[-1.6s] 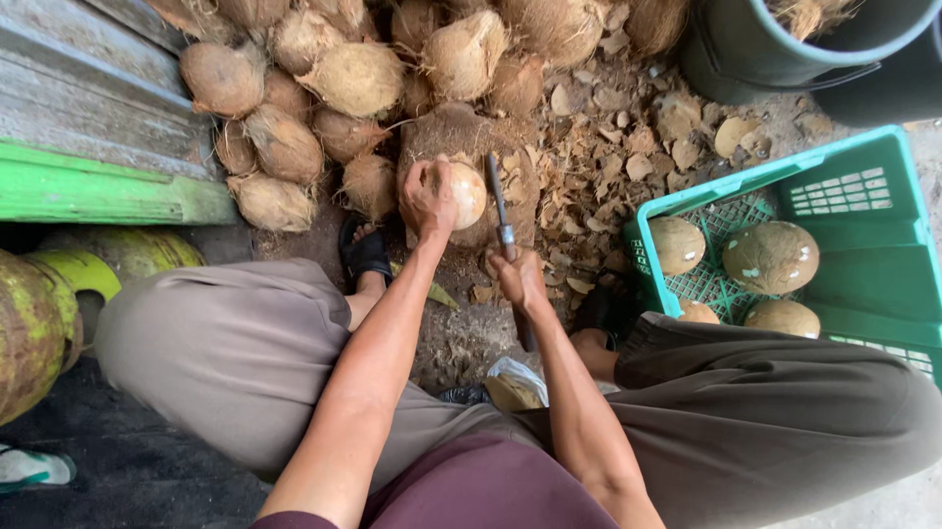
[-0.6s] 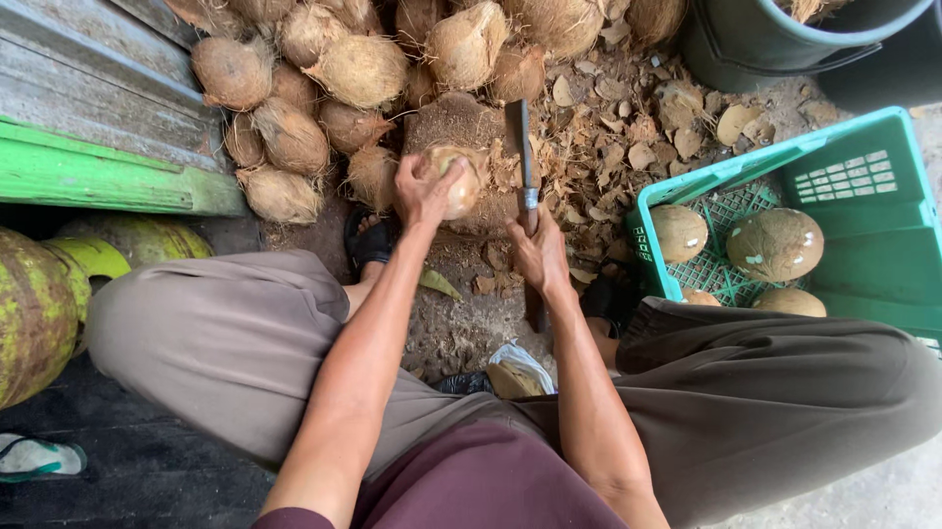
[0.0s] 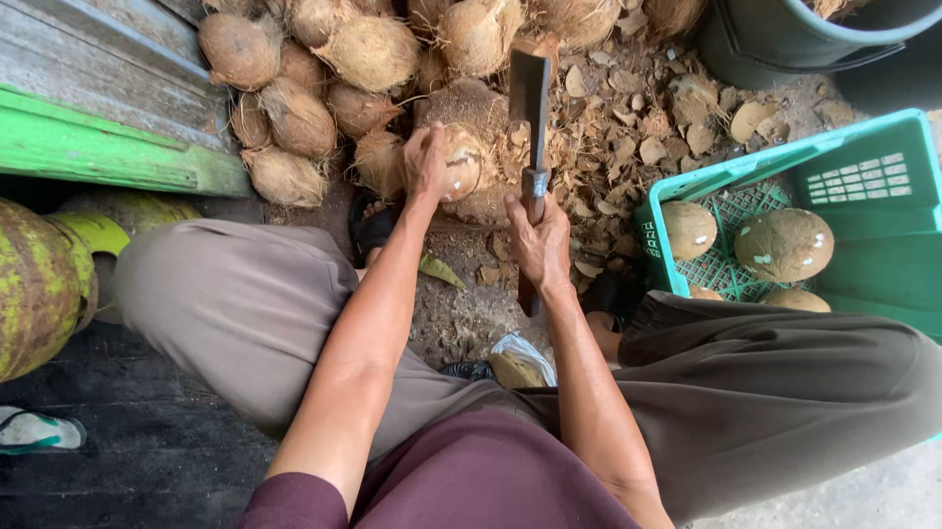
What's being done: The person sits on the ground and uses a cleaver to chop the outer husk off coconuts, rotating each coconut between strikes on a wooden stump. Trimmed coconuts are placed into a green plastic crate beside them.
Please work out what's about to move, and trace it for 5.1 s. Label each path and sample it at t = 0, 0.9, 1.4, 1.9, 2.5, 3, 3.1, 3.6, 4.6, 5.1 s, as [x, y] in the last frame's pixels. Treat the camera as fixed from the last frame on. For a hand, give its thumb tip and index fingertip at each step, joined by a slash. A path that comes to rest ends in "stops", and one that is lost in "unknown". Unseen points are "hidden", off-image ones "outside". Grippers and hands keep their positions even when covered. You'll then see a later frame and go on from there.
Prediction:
cleaver with wooden handle: [534, 178] [557, 175] [501, 197] [517, 191] [528, 188] [506, 202] [498, 199] [511, 195] [524, 179] [521, 191]
left hand: [433, 114]/[442, 139] [452, 124]/[452, 135] [442, 115]/[442, 127] [451, 126]/[448, 138] [447, 126]/[451, 142] [450, 126]/[449, 138] [444, 120]/[442, 128] [436, 131]/[444, 140] [441, 129]/[448, 140] [427, 132]/[435, 136]
right hand: [512, 203]/[523, 221] [515, 189]/[520, 217] [483, 201]/[500, 229] [497, 203]/[508, 225] [500, 201]/[507, 226] [491, 213]/[496, 234] [490, 220]/[495, 232] [486, 213]/[500, 231] [498, 197]/[506, 219] [496, 204]/[501, 219]

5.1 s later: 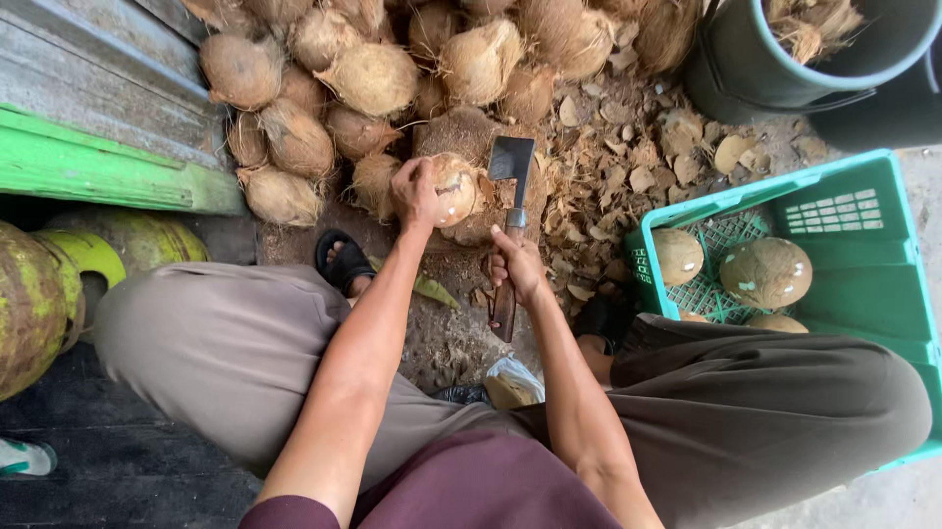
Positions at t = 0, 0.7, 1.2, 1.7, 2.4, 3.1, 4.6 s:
cleaver with wooden handle: [517, 217] [514, 222] [514, 225] [505, 227] [511, 226] [519, 227] [508, 254]
partly trimmed pale coconut: [445, 190] [443, 192] [442, 195] [440, 193] [440, 197] [441, 209] [449, 211]
left hand: [424, 158]/[432, 162] [414, 170]/[426, 182] [412, 169]/[421, 177] [416, 166]/[423, 176] [424, 166]/[428, 166] [444, 175]/[429, 169] [449, 181]/[435, 173]
right hand: [491, 229]/[496, 244] [497, 239]/[505, 255] [495, 239]/[506, 258] [489, 246]/[495, 262] [490, 242]/[501, 262] [497, 243]/[508, 256] [491, 270]/[498, 287]

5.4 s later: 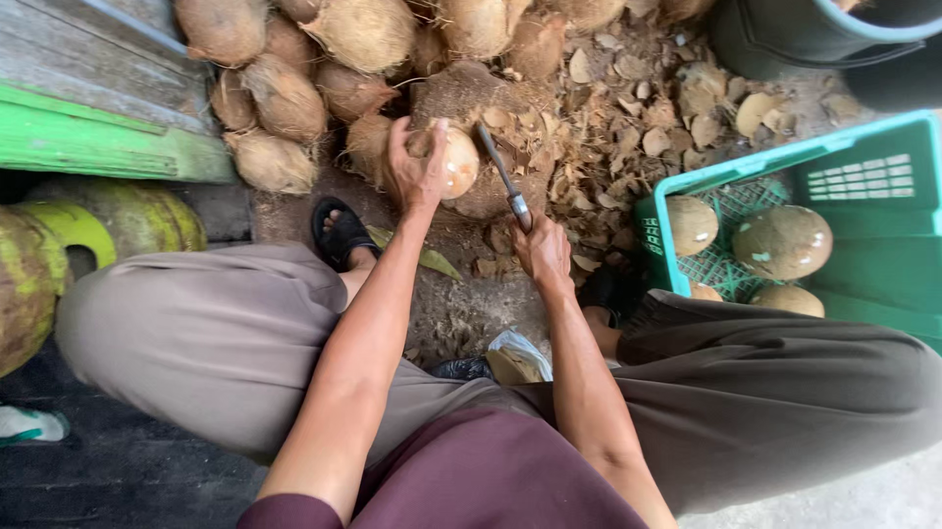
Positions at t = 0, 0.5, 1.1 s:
cleaver with wooden handle: [518, 204] [536, 175] [525, 180]
left hand: [439, 131]/[410, 124] [456, 145]/[426, 125] [431, 107]/[444, 131]
right hand: [517, 227]/[527, 235] [517, 200]/[526, 210] [498, 197]/[508, 221]

